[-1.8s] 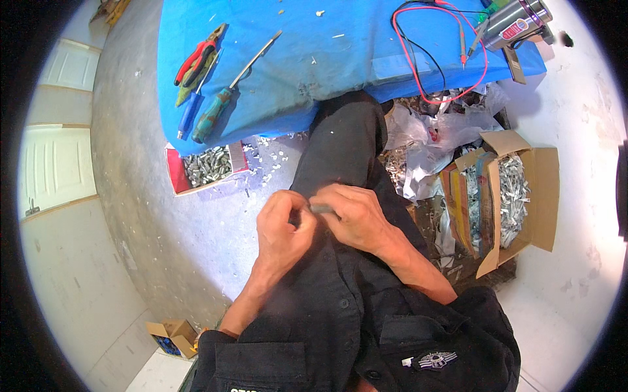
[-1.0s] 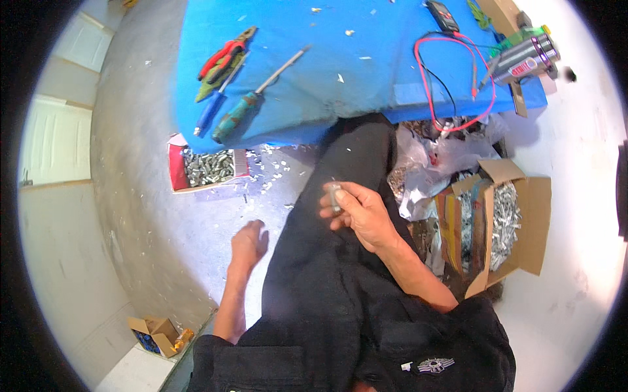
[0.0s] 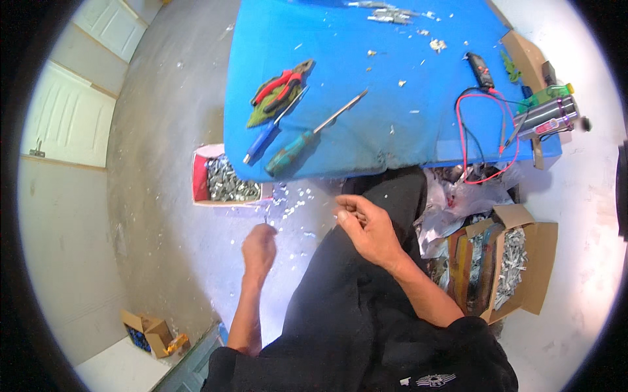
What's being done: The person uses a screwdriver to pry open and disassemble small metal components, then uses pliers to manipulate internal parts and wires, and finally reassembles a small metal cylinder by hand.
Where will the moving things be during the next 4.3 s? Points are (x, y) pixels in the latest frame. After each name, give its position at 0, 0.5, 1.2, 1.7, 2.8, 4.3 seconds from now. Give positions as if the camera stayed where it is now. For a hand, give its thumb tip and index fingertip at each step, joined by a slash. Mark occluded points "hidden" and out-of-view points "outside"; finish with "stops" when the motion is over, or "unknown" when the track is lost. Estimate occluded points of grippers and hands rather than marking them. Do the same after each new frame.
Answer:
long silver metal component with shaft: (390, 20) (390, 20) (390, 20) (387, 25) (390, 190) (407, 190)
left hand: (267, 236)/(272, 232) (230, 150)/(226, 148) (234, 110)/(232, 102) (232, 114)/(231, 105) (357, 181)/(355, 165) (394, 215)/(386, 199)
right hand: (342, 214)/(339, 202) (376, 184)/(376, 177) (409, 40)/(408, 34) (400, 32)/(398, 26) (392, 200)/(394, 175) (412, 199)/(401, 173)

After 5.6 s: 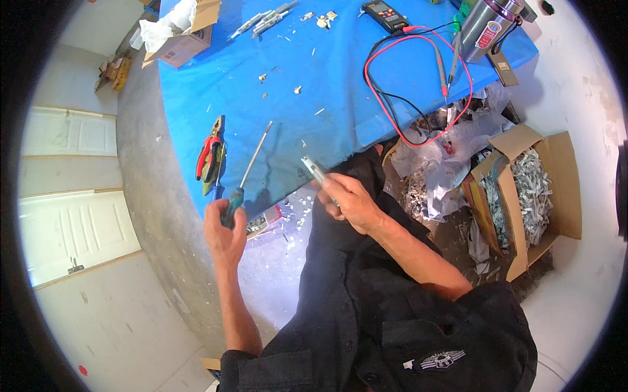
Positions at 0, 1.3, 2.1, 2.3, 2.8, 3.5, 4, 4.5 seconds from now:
teal-handled screwdriver: (243, 181) (262, 227) (262, 227) (264, 226) (262, 226) (265, 230) (269, 234) (263, 227)
left hand: (240, 212)/(232, 206) (247, 257)/(241, 237) (255, 256)/(246, 236) (255, 255)/(249, 235) (244, 241)/(251, 236) (257, 256)/(248, 240) (262, 260)/(255, 238) (255, 254)/(249, 233)
right hand: (323, 180)/(313, 188) (318, 183)/(327, 191) (318, 183)/(328, 191) (317, 183)/(328, 190) (318, 184)/(330, 191) (319, 183)/(328, 188) (316, 186)/(331, 189) (316, 184)/(333, 183)

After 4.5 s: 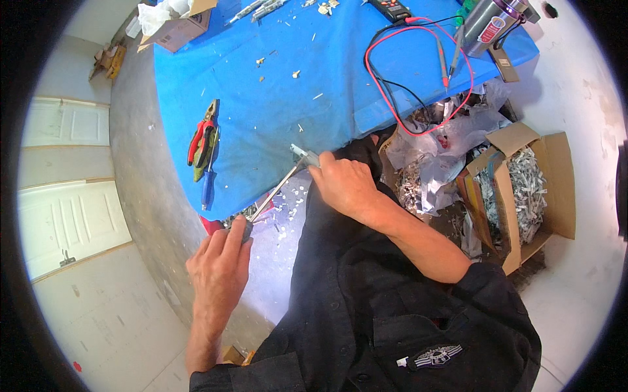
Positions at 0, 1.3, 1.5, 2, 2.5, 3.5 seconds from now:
left hand: (247, 243)/(241, 220) (253, 248)/(248, 229) (253, 250)/(248, 231) (247, 246)/(244, 222) (247, 250)/(243, 224) (252, 241)/(247, 228)
right hand: (311, 171)/(329, 171) (312, 168)/(316, 187) (312, 169)/(318, 188) (310, 173)/(322, 179) (311, 176)/(325, 176) (312, 179)/(327, 178)

